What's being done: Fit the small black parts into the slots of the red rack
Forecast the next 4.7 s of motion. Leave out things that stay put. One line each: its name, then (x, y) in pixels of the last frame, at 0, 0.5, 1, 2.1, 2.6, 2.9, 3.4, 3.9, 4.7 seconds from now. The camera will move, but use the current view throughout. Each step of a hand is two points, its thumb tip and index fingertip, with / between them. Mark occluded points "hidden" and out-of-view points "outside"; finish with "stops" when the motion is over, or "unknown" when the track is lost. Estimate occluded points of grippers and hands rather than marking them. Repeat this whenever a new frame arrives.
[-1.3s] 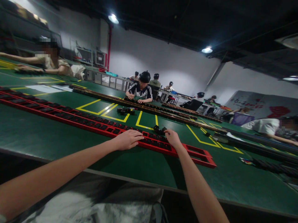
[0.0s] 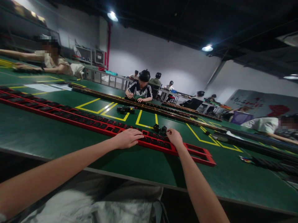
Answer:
small black part: (168, 132) (168, 133) (169, 132) (174, 132) (156, 124) (151, 128) (148, 131) (149, 131) (145, 132)
right hand: (167, 133)/(166, 132) (168, 133)/(168, 133) (166, 133)/(169, 134) (171, 132)/(171, 130) (154, 126)/(156, 121) (148, 131)/(150, 126) (147, 133)/(147, 129) (147, 133)/(147, 130) (148, 133)/(146, 131)

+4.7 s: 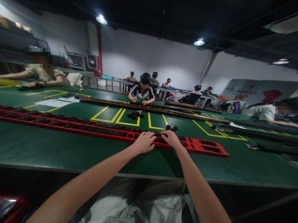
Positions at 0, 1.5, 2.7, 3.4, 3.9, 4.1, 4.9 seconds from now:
left hand: (154, 145)/(157, 138) (154, 145)/(156, 138) (155, 144)/(156, 138) (150, 141)/(146, 130) (151, 141)/(147, 129) (150, 141)/(147, 129) (150, 140)/(153, 136)
right hand: (162, 135)/(160, 134) (163, 133)/(162, 134) (164, 133)/(162, 134) (172, 127)/(172, 124) (172, 128)/(173, 129) stops

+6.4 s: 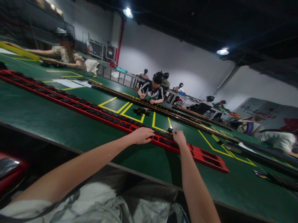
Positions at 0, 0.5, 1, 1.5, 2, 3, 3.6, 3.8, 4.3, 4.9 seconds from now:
small black part: (171, 131) (172, 131) (172, 132) (171, 131) (171, 130) (155, 133) stops

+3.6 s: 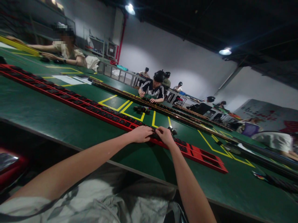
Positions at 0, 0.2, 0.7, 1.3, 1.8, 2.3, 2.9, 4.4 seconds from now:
right hand: (156, 131)/(155, 132) (156, 130)/(155, 132) (157, 131)/(154, 131) (156, 131)/(154, 132) (156, 131)/(154, 132) (156, 132)/(155, 133) (156, 136)/(155, 137) (171, 129)/(170, 128)

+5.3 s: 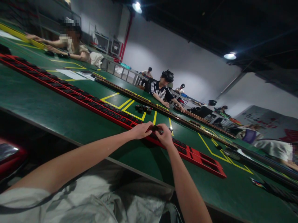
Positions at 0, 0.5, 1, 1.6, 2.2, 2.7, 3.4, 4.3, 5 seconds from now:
small black part: (156, 129) (155, 129) (154, 129) (153, 129) (152, 129) (152, 129) (151, 129) (147, 129) (146, 129)
left hand: (151, 131)/(153, 127) (150, 131)/(153, 126) (150, 132)/(154, 124) (149, 131)/(154, 125) (148, 130)/(153, 125) (148, 128)/(153, 125) (147, 127)/(152, 126) (146, 124)/(147, 127) (145, 124)/(147, 127)
right hand: (156, 131)/(157, 127) (155, 132)/(154, 129) (153, 132)/(154, 130) (153, 133)/(153, 130) (153, 133)/(153, 130) (154, 133)/(153, 130) (152, 133)/(153, 130) (147, 132)/(146, 130) (147, 132)/(145, 130)

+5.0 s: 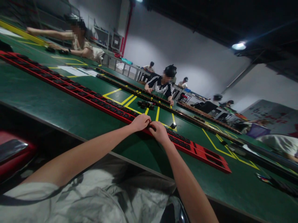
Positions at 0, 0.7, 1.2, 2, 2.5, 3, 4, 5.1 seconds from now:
long red slotted rack: (130, 119) (130, 119) (130, 119) (130, 119) (130, 119) (129, 117) (131, 120) (141, 126)
left hand: (148, 121)/(150, 123) (147, 121)/(150, 123) (146, 122)/(148, 125) (145, 122)/(149, 124) (146, 123)/(148, 125) (151, 121)/(150, 120) (140, 119)/(135, 117) (136, 117)/(134, 117)
right hand: (150, 129)/(148, 127) (150, 129)/(148, 127) (150, 130)/(147, 129) (150, 130)/(148, 130) (149, 134)/(151, 120) (151, 137)/(153, 122) (188, 153)/(184, 139) (175, 133)/(171, 128)

